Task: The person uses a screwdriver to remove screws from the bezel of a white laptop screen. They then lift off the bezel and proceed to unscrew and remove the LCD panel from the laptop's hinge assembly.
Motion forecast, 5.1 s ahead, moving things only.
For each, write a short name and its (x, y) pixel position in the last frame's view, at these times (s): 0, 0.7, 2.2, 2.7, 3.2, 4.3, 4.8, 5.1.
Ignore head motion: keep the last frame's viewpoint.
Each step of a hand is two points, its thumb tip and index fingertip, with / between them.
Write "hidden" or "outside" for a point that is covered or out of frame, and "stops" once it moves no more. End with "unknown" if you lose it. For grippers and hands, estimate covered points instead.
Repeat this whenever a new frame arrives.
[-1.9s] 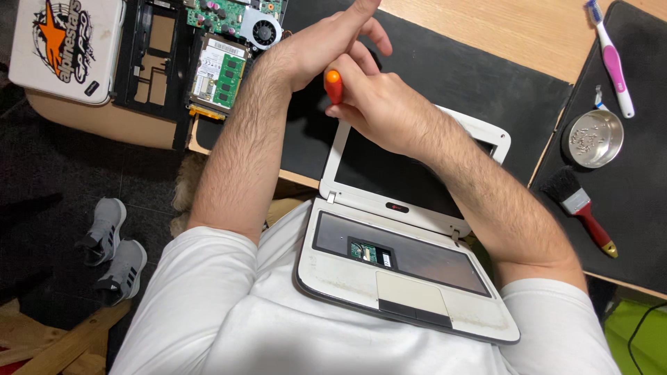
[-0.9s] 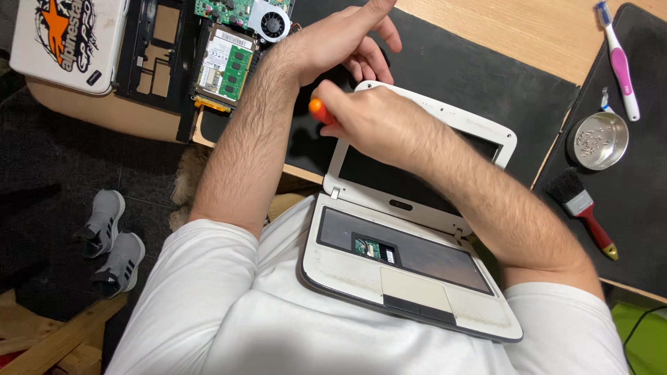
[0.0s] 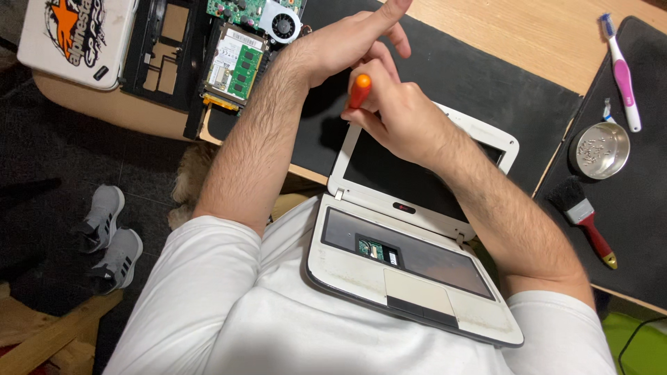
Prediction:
orange-red screwdriver: (359, 93) (327, 138) (331, 129) (329, 145) (329, 138) (561, 181) (556, 194) (557, 195)
white screen bezel: (423, 162) (423, 162) (423, 162) (423, 162) (423, 162) (433, 162) (441, 161) (439, 162)
left hand: outside/(400, 58) (415, 8)/(409, 61) (417, 13)/(408, 61) (416, 13)/(410, 63) (417, 16)/(409, 62) (421, 119)/(422, 100) (381, 116)/(381, 80) (359, 140)/(362, 105)
right hand: (352, 113)/(361, 93) (330, 152)/(334, 133) (326, 153)/(339, 137) (326, 163)/(333, 142) (327, 156)/(334, 136) (550, 174)/(542, 164) (542, 191)/(537, 193) (541, 192)/(535, 195)

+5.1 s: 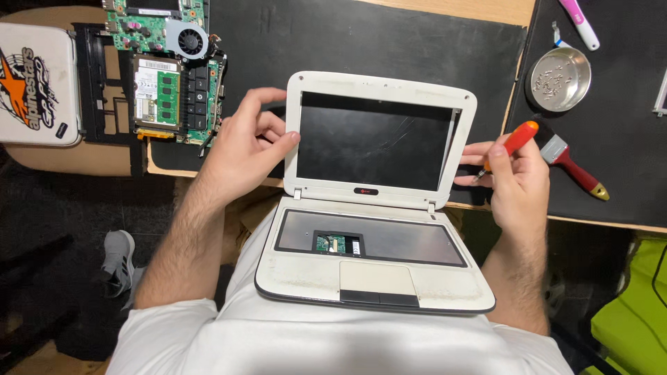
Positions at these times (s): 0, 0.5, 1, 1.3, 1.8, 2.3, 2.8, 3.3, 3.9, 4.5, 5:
orange-red screwdriver: (513, 143) (481, 144) (481, 146) (481, 146) (478, 147) (365, 135) (313, 142) (307, 144) (312, 141) (346, 150) (490, 144)
left hand: (293, 138)/(287, 102) (285, 148)/(291, 119) (283, 167)/(286, 131) (286, 170)/(285, 143) (294, 146)/(290, 131) (292, 157)/(284, 138) (290, 156)/(289, 138) (288, 157)/(288, 139) (287, 159)/(286, 141) (289, 163)/(288, 140) (286, 189)/(280, 168)
right hand: (495, 143)/(491, 148) (479, 153)/(497, 136) (444, 187)/(453, 168) (449, 189)/(455, 169) (480, 163)/(488, 156) (357, 158)/(373, 97) (306, 159)/(315, 116) (304, 158)/(303, 117) (306, 158)/(307, 121) (344, 163)/(340, 116) (483, 156)/(501, 118)

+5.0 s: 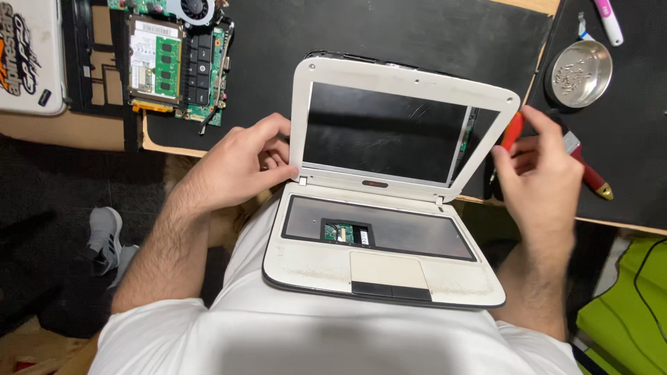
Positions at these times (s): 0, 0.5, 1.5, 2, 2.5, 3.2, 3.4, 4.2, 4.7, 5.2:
white screen bezel: (396, 131) (398, 148) (386, 197) (431, 108) (415, 68) outside outside outside outside outside
left hand: (295, 173)/(291, 151) (295, 176)/(286, 164) (283, 122)/(287, 140) (308, 134)/(307, 134) (300, 129)/(295, 124) (326, 9)/outside outside (346, 10)/outside (338, 6)/outside outside
right hand: (499, 150)/(524, 110) (453, 202)/(464, 191) (474, 156)/(486, 174) (482, 159)/(493, 163) (478, 152)/(497, 136) (494, 62)/(529, 13) (494, 28)/outside (486, 42)/(498, 12) (489, 40)/(498, 11) (488, 33)/(495, 20)

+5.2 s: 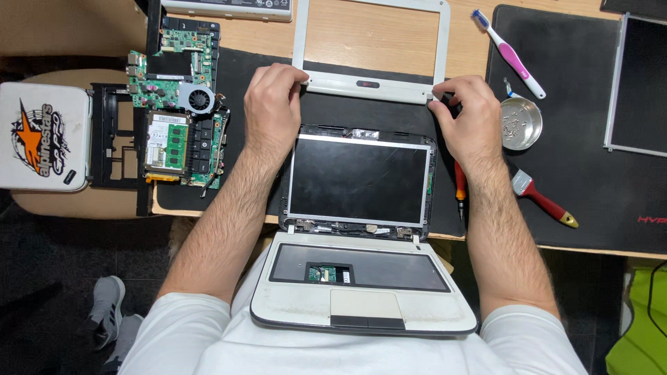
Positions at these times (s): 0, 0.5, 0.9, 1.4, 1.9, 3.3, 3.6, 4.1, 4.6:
orange-red screwdriver: (460, 185) (460, 185) (462, 171) (483, 139) (469, 140) (463, 141) (464, 145) (465, 137) (468, 138)
left hand: (291, 84)/(303, 80) (302, 112)/(305, 106) (296, 149)/(301, 134) (299, 155)/(297, 139) (300, 156)/(298, 146) (301, 156)/(298, 152) stops
right hand: (433, 102)/(435, 92) (439, 108)/(443, 92) (450, 181)/(471, 170) (467, 139)/(493, 127) (451, 142)/(475, 127) (499, 130)/(498, 109) (491, 135)/(486, 130) (502, 127)/(474, 113) (495, 132)/(485, 111)

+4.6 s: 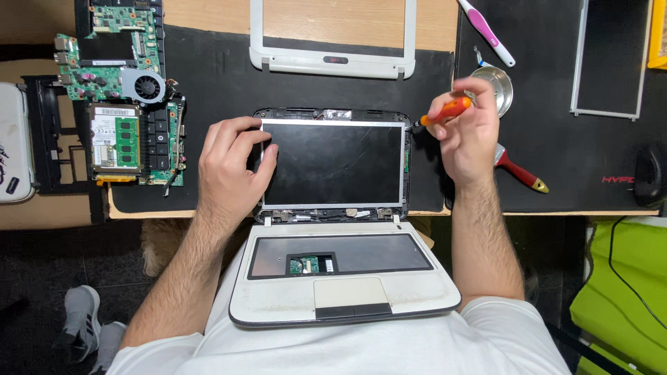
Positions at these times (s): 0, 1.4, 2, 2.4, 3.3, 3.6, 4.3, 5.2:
orange-red screwdriver: (443, 112) (448, 111) (448, 116) (447, 117) (532, 90) (539, 99) (264, 182) (271, 171)
left hand: (271, 143)/(267, 138) (355, 209)/(364, 138) (353, 209)/(364, 138) (354, 210)/(365, 138) (357, 208)/(364, 138) (346, 204)/(351, 130) (259, 207)/(262, 155) (257, 208)/(262, 150)
right hand: (469, 104)/(457, 83) (428, 114)/(461, 95) (444, 110)/(443, 100) (442, 111)/(443, 102) (510, 86)/(526, 86) (523, 88)/(530, 93) (257, 199)/(256, 174) (261, 190)/(255, 160)

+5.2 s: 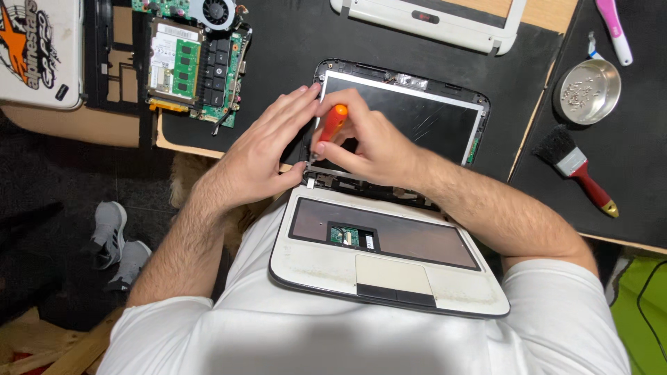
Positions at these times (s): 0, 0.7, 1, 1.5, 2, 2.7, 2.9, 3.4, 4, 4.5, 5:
orange-red screwdriver: (331, 127) (601, 92) (601, 91) outside (573, 92) (321, 135) (321, 136) (320, 141) (311, 150) (302, 160) (299, 156)
left hand: (303, 164)/(324, 102) (302, 158)/(324, 105) (303, 157)/(325, 105) (303, 158)/(325, 105) (301, 153)/(323, 104) (298, 159)/(320, 107) (299, 160)/(319, 107) (299, 159)/(319, 105) (317, 169)/(317, 106) (312, 172)/(320, 118) (302, 168)/(322, 111)
right hand: (317, 146)/(317, 112) (590, 79)/(600, 82) (589, 78)/(600, 80) outside (559, 85)/(573, 78) (310, 153)/(315, 127) (309, 154)/(315, 130) (308, 159)/(314, 137) (291, 180)/(270, 172) (291, 172)/(284, 164) (298, 151)/(274, 160)

